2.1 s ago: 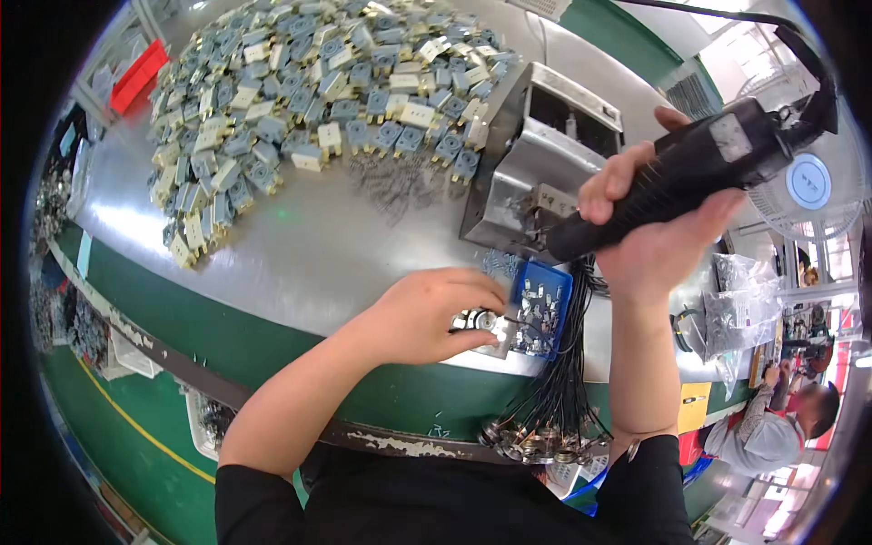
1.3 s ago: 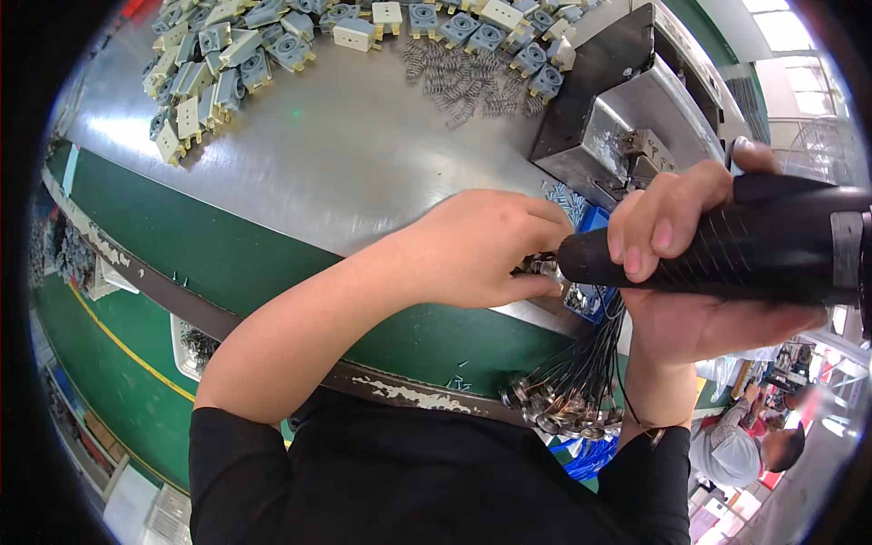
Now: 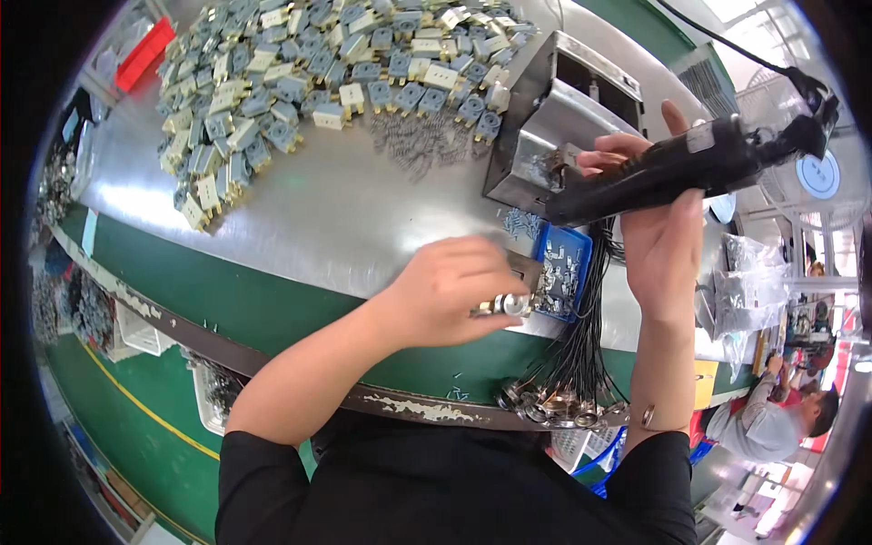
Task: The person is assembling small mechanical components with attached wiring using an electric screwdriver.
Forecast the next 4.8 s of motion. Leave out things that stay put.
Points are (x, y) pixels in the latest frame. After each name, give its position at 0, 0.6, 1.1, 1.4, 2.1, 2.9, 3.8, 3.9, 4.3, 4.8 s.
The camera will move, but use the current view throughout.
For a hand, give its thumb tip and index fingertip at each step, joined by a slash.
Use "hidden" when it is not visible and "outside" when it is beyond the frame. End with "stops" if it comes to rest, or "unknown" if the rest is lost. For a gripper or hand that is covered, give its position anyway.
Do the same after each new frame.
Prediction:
black electric screwdriver: (661, 170) (698, 174) stops
assembled thermostat switch with wire: (504, 305) (517, 296) (540, 300) (737, 202) hidden hidden hidden hidden hidden hidden
round metal cap with black wire: hidden hidden hidden hidden hidden (595, 344) (471, 345) (460, 353) (496, 297) (533, 309)
left hand: (512, 315)/(522, 288) (515, 316)/(518, 287) (544, 328)/(552, 289) (554, 393)/(580, 337) (535, 445)/(557, 409) (535, 480)/(567, 453) (486, 363)/(481, 353) (491, 356)/(473, 358) (500, 311)/(508, 302) (532, 323)/(552, 298)
right hand: (710, 195)/(662, 108) (535, 333)/(536, 284) (550, 320)/(561, 286) (726, 214)/(718, 203) (601, 300)/(600, 291) (617, 284)/(621, 284) (530, 336)/(531, 322) (529, 339)/(530, 327) (549, 318)/(540, 304) (569, 305)/(569, 295)

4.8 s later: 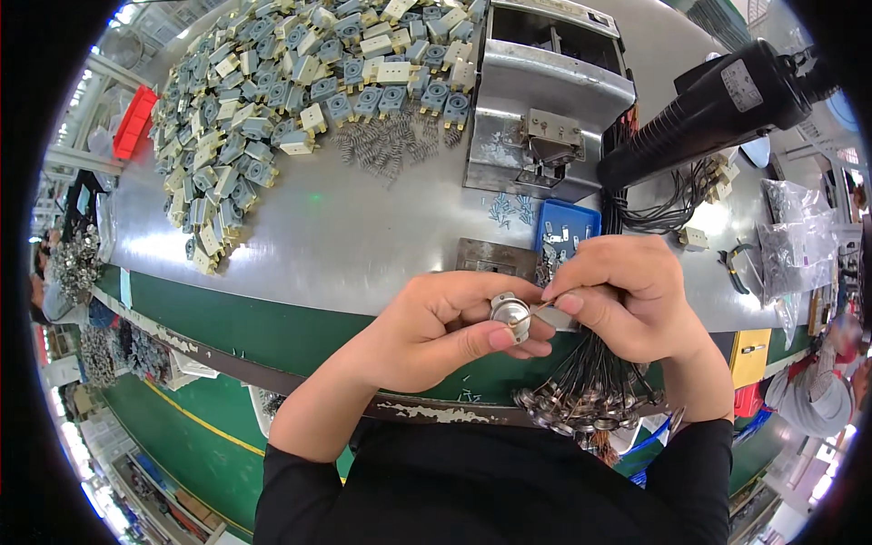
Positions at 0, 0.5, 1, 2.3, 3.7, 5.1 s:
round metal cap with black wire: (511, 316) (531, 332) (509, 335) (553, 289) (685, 272) (620, 277)
grey and cream switch housing: (296, 142) (296, 142) (296, 142) (296, 142) (467, 271) (496, 280)
left hand: (511, 332)/(538, 297) (533, 355)/(543, 326) (490, 338)/(521, 325) (353, 186)/(342, 151) (473, 296)/(459, 259) (395, 208)/(387, 194)
right hand: (552, 307)/(550, 297) (537, 347)/(574, 317) (541, 296)/(527, 290) (569, 313)/(554, 244) (592, 271)/(587, 263) (595, 293)/(585, 289)

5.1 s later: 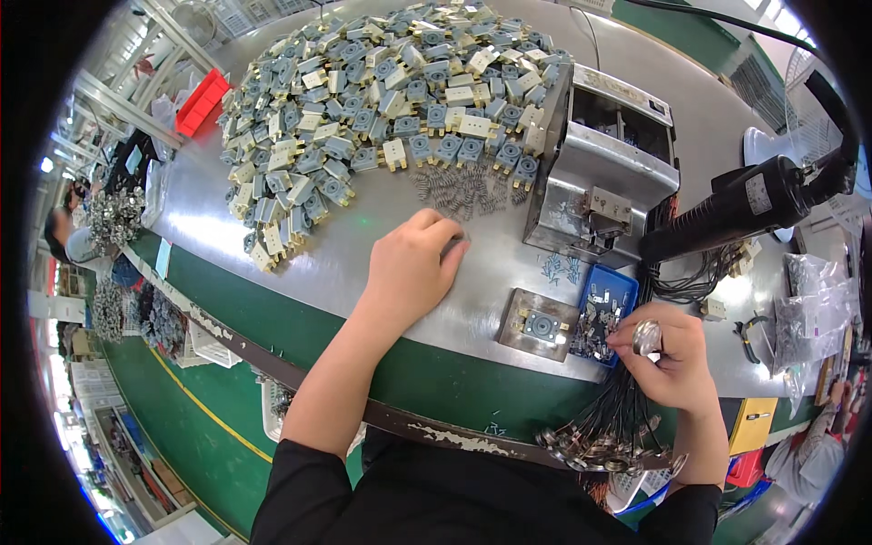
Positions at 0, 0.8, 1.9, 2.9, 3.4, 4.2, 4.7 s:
round metal cap with black wire: (647, 337) (634, 302) (533, 322) (544, 330) stops
left hand: (461, 249)/(456, 235) (543, 332)/(549, 317) (532, 336)/(541, 307) (536, 345)/(553, 317) (537, 342)/(554, 316) (541, 345)/(553, 319) (539, 341)/(556, 309)
right hand: (624, 349)/(617, 343) (660, 329)/(639, 320) (571, 337)/(566, 328) (581, 338)/(573, 322) (587, 324)/(574, 310) (579, 318)/(574, 286) (570, 323)/(566, 292)

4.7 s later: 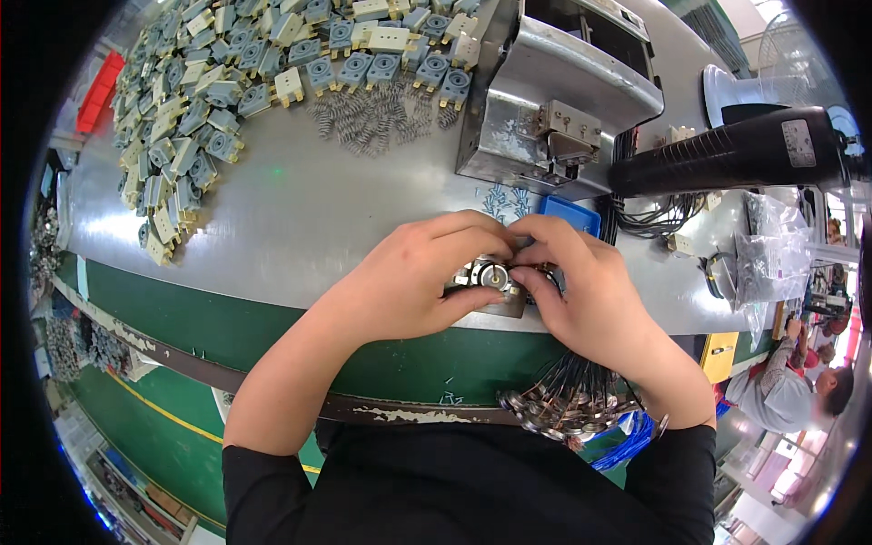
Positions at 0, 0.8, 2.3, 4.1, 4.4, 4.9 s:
black electric screwdriver: (729, 153) (741, 150) (716, 237) (750, 104) (744, 98) (740, 95)
right hand: (524, 272)/(518, 235) (809, 205)/(703, 75) (846, 330)/(669, 51) (848, 170)/(723, 22) (845, 169)/(706, 10) (837, 170)/(695, 16)

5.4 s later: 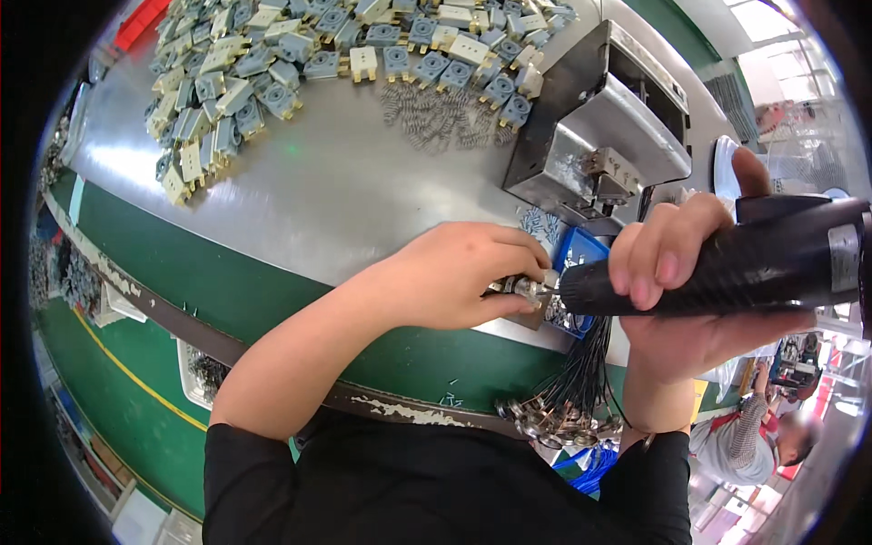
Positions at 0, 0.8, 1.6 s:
black electric screwdriver: (729, 266) (684, 298) (741, 268)
right hand: (819, 349)/(731, 118) (761, 388)/(668, 182) (814, 335)/(720, 98)

